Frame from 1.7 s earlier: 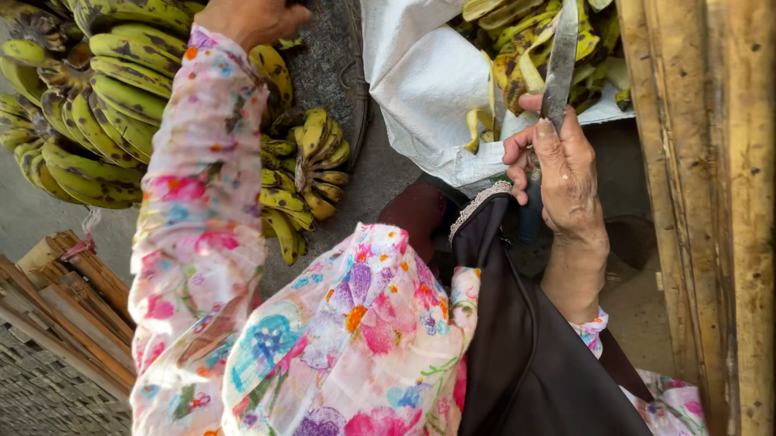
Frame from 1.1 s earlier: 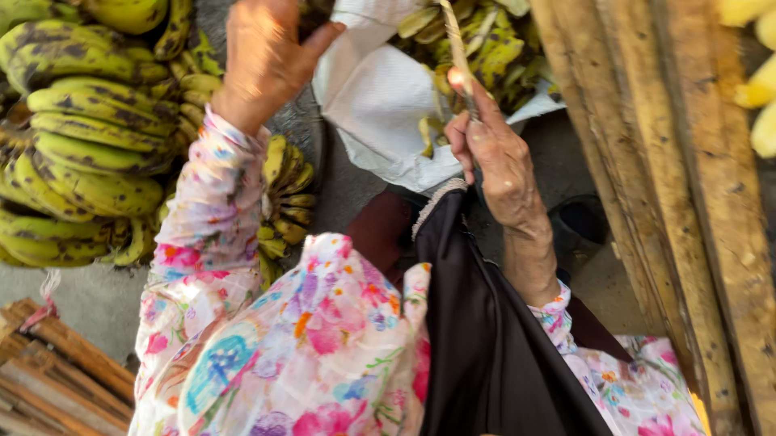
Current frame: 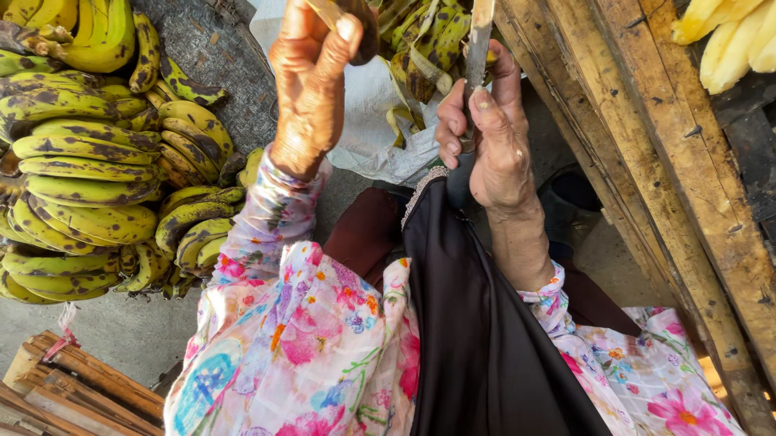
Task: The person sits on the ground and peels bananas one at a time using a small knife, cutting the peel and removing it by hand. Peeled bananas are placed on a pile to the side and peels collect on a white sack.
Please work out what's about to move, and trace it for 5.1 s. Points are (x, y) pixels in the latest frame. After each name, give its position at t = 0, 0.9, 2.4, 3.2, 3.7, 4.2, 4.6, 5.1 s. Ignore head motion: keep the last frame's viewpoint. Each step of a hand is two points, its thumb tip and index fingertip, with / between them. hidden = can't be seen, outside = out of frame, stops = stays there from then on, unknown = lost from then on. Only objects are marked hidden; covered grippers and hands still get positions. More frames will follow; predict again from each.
small knife: (475, 73) (504, 79) (418, 97) (497, 79) (523, 76) (478, 95) (537, 67) (409, 99)
spotted banana: (348, 22) (406, 76) (339, 30) (411, 61) (407, 56) (418, 68) (384, 69) (370, 58)
left hand: (372, 38)/(364, 1) (417, 96)/(409, 53) (247, 21)/(248, 9) (400, 64)/(420, 38) (422, 74)/(418, 44) (438, 102)/(428, 31) (395, 81)/(388, 29) unknown
right hand: (476, 95)/(475, 48) (451, 95)/(452, 93) (420, 108)/(424, 71) (447, 90)/(448, 91) (462, 82)/(466, 81) (443, 94)/(452, 86) (473, 71)/(473, 70) (425, 121)/(421, 80)

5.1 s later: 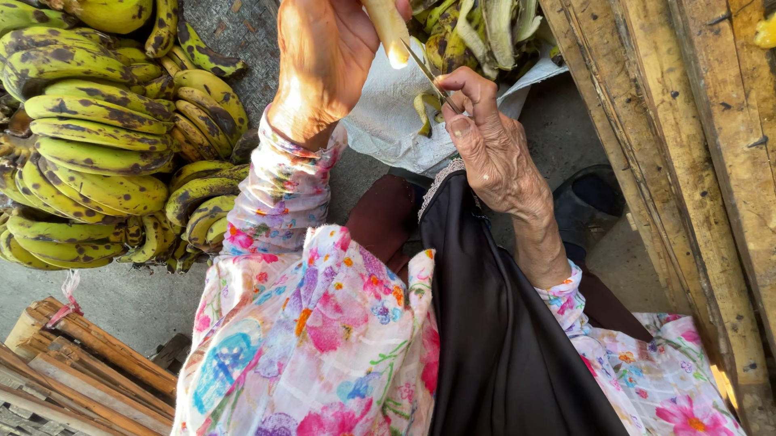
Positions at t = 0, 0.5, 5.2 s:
small knife: (439, 90) (425, 98) (482, 34)
spotted banana: (404, 45) (391, 33) hidden
right hand: (455, 114)/(453, 71) (436, 118)/(438, 78) (477, 85)/(488, 55)

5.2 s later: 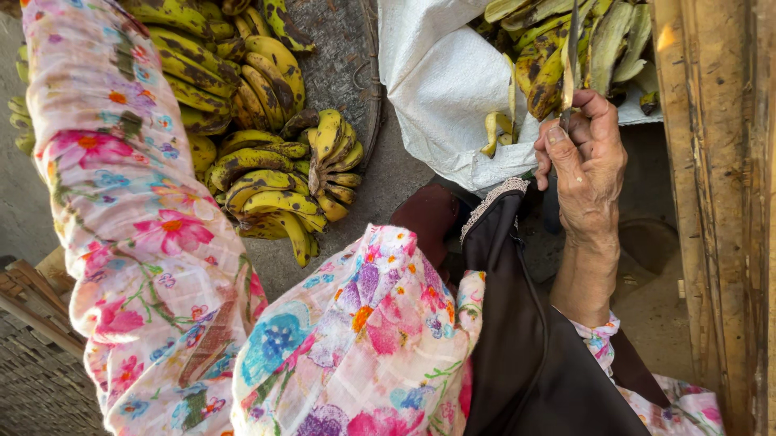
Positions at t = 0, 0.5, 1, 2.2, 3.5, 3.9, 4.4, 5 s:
small knife: (570, 79) (573, 79) (581, 80) (555, 81) (605, 83) (578, 91) (635, 127) (593, 115)
yellow-green banana: hidden hidden hidden (290, 5) (546, 98) (507, 110) outside (533, 99)
right hand: (552, 128)/(569, 99) (555, 128)/(575, 97) (564, 127)/(587, 95) (545, 125)/(560, 94) (599, 129)/(590, 91) (589, 137)/(552, 109) (613, 177)/(587, 148) (546, 111)/(567, 90)

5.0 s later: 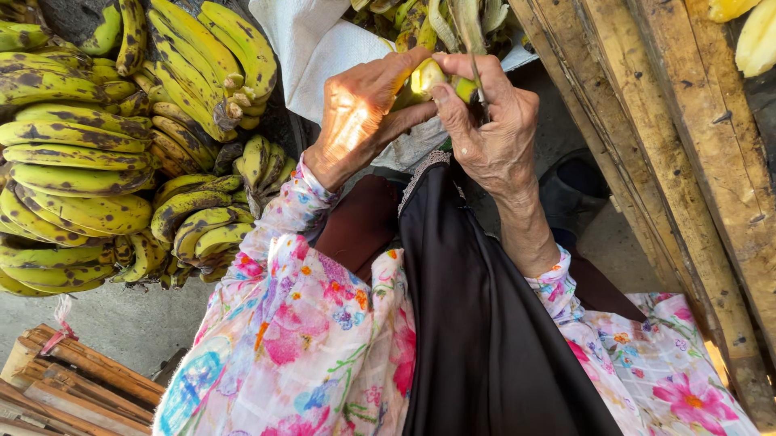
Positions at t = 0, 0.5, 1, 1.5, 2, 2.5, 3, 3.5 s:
small knife: (478, 79) (568, 79) (607, 63) (493, 73) (469, 111) (516, 52) (585, 49) (434, 76)
yellow-green banana: (422, 80) (393, 73) (305, 11) (398, 42) (387, 57) (409, 45) (384, 73) (406, 88)
left hand: (438, 107)/(423, 46) (425, 86)/(422, 55) outside (368, 41)/(397, 14) (423, 98)/(406, 21) (423, 83)/(420, 11) (383, 84)/(397, 14) (353, 51)/(422, 25)
right hand: (436, 88)/(447, 63) (474, 79)/(479, 72) (487, 86)/(503, 71) (438, 97)/(444, 81) (445, 87)/(455, 78) (450, 90)/(461, 71) (490, 59)/(508, 56) (404, 93)/(421, 70)

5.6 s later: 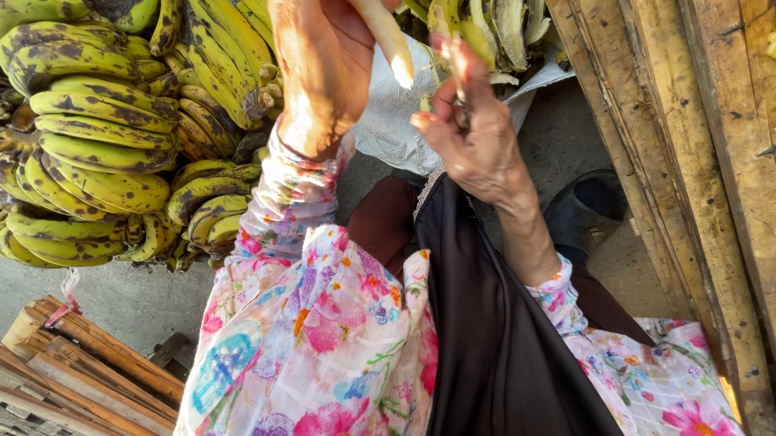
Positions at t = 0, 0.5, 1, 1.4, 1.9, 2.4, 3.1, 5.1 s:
small knife: (458, 82) (444, 83) (431, 100) (427, 108) (426, 91) (436, 82) hidden (494, 59)
yellow-green banana: (383, 30) (382, 26) (387, 32) (399, 50) (408, 29) (437, 56) (459, 87) hidden
left hand: outside outside outside outside/(357, 3) outside outside (419, 19)/(459, 19) unknown
right hand: (428, 110)/(445, 61) (456, 120)/(449, 75) (445, 126)/(449, 90) (444, 125)/(453, 92) (447, 116)/(453, 73) (462, 114)/(472, 69) (447, 105)/(485, 52) (496, 88)/(483, 58)

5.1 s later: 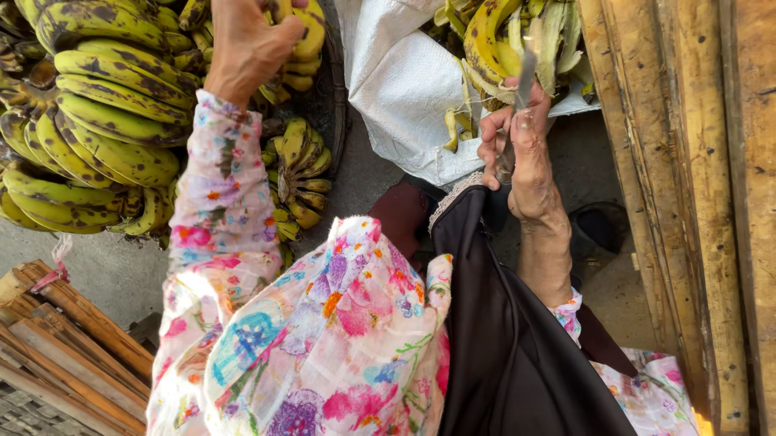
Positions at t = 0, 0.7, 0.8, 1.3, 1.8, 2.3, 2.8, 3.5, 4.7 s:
small knife: (524, 87) (515, 102) (514, 96) (522, 90) (544, 103) (554, 85) (612, 114) (580, 127) (581, 110)
yellow banana: hidden (462, 71) (468, 76) (461, 100) (397, 25) (484, 37) (525, 64) (543, 67) (530, 41)
right hand: (523, 115)/(512, 84) (519, 129)/(537, 61) (518, 133)/(533, 66) (526, 131)/(517, 91) (546, 145)/(528, 117) (510, 119)/(540, 82) (562, 116)/(546, 111) (532, 117)/(580, 82) (517, 98)/(530, 81)

